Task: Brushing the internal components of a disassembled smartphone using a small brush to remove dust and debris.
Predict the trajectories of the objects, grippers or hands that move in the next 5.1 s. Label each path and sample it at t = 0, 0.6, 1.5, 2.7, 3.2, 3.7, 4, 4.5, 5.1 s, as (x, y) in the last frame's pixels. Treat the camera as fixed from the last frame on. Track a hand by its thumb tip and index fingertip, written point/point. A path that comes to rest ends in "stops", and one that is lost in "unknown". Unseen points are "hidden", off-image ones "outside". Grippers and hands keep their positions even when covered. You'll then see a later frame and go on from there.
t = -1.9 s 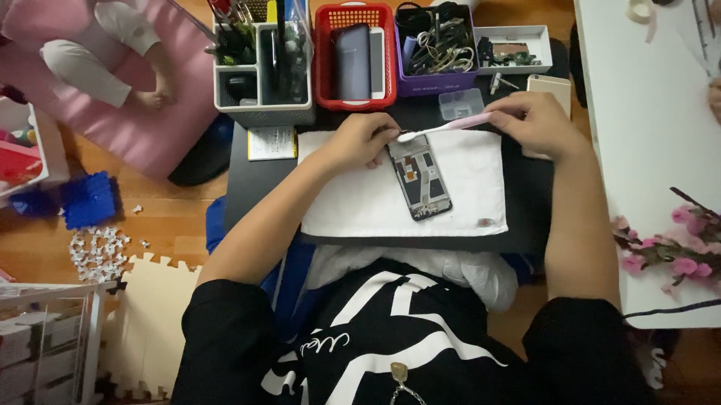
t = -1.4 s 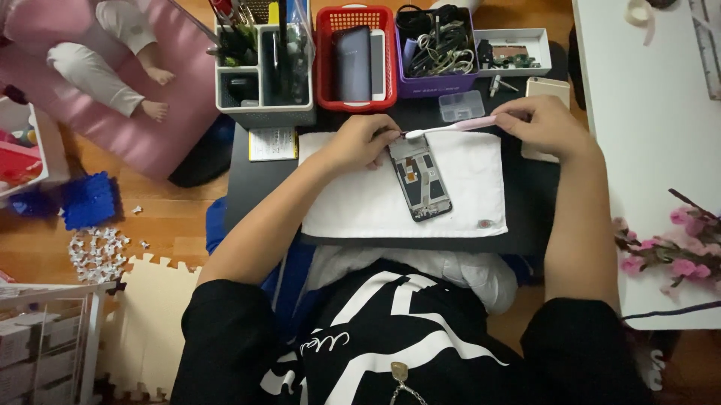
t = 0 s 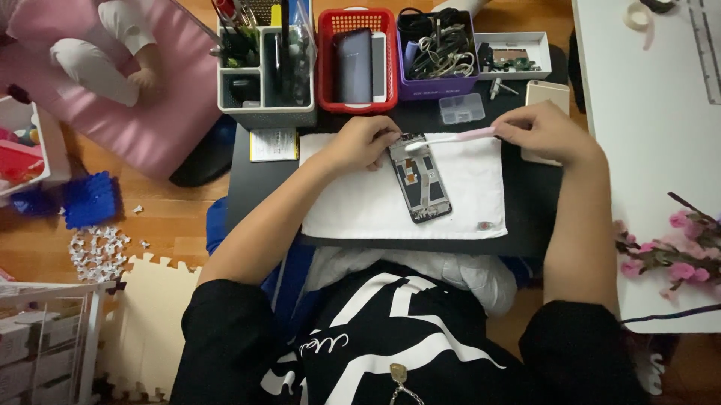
pink and white toothbrush: (456, 137) (439, 147) (440, 133) (445, 146) (442, 147) (450, 144) (437, 148) (445, 145) (455, 138)
right hand: (493, 126)/(490, 127) (472, 137)/(470, 138) (478, 120)/(474, 118) (480, 134)/(474, 129) (477, 135)/(470, 131) (488, 132)/(482, 127) (471, 140)/(467, 135) (481, 137)/(476, 131) (493, 135)/(489, 128)

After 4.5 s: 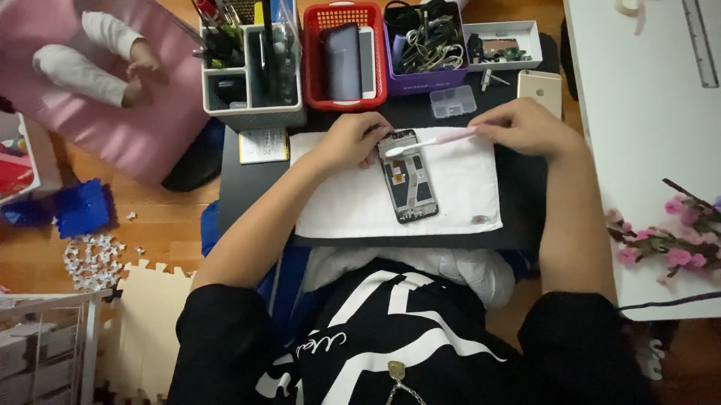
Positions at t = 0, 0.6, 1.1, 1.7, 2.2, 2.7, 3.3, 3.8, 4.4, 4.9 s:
pink and white toothbrush: (437, 139) (447, 132) (440, 135) (422, 150) (426, 151) (429, 161) (452, 138) (445, 147) (430, 152) (429, 160)
right hand: (474, 129)/(468, 124) (485, 128)/(481, 120) (479, 130)/(474, 122) (457, 140)/(449, 136) (456, 139)/(451, 134) (465, 147)/(458, 143) (492, 126)/(484, 123) (485, 135)/(476, 132) (465, 140)/(458, 137) (463, 144)/(457, 140)

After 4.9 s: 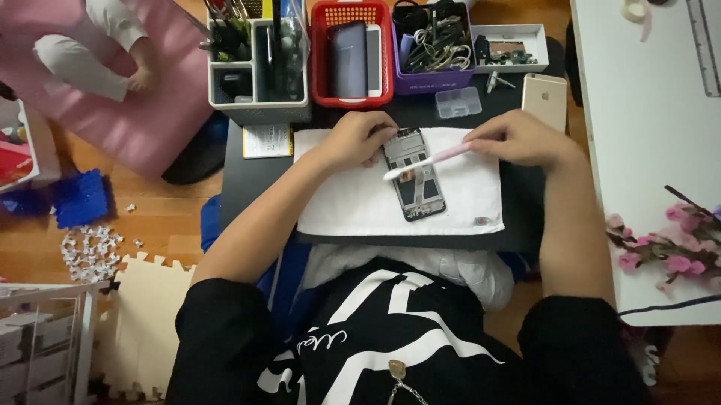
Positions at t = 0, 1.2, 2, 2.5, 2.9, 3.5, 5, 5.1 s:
pink and white toothbrush: (433, 160) (450, 144) (437, 151) (444, 144) (448, 137) (437, 142) (444, 131) (449, 129)
right hand: (468, 145)/(461, 141) (490, 133)/(481, 130) (473, 137)/(467, 133) (483, 130)/(478, 126) (492, 128)/(483, 127) (478, 134)/(468, 134) (486, 128)/(479, 124) (489, 125)/(481, 124)

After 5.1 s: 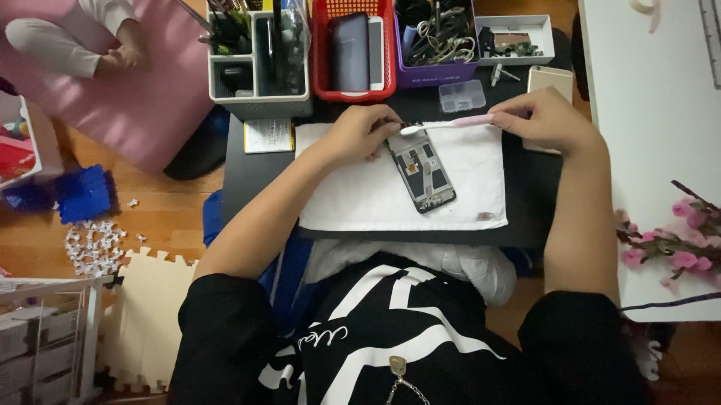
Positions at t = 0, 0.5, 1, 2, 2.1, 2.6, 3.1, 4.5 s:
pink and white toothbrush: (453, 123) (452, 123) (440, 137) (440, 140) (458, 131) (463, 127) (459, 125) (444, 129)
right hand: (494, 119)/(486, 118) (493, 121)/(486, 118) (482, 131)/(472, 127) (476, 133)/(472, 129) (495, 125)/(494, 123) (503, 119)/(497, 120) (499, 119)/(493, 120) (481, 120)/(478, 115)

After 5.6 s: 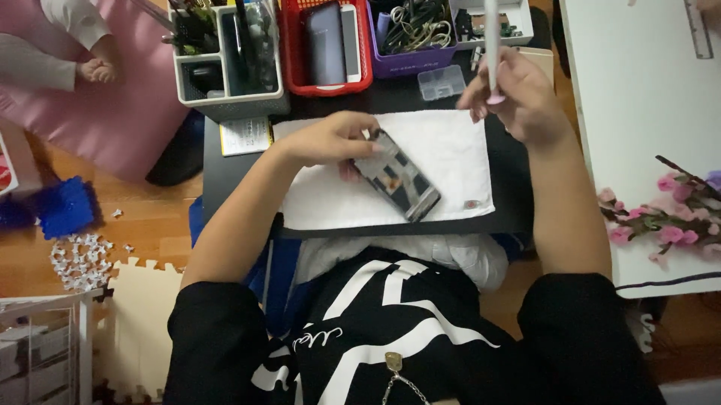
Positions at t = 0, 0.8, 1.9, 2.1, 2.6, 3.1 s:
disassembled smartphone frame: (394, 177) (382, 79) (384, 84) (385, 82) (376, 72) (377, 72)
pink and white toothbrush: (492, 51) (428, 60) (425, 68) (423, 88) (428, 68) (424, 92)
left hand: (380, 148)/(382, 148) (383, 117)/(380, 92) (384, 121)/(384, 93) (383, 120)/(381, 91) (381, 111)/(376, 86) (380, 112)/(376, 85)
right hand: (495, 67)/(483, 76) (459, 79)/(456, 79) (454, 86)/(441, 71) (452, 98)/(436, 83) (455, 83)/(445, 67) (451, 98)/(433, 88)

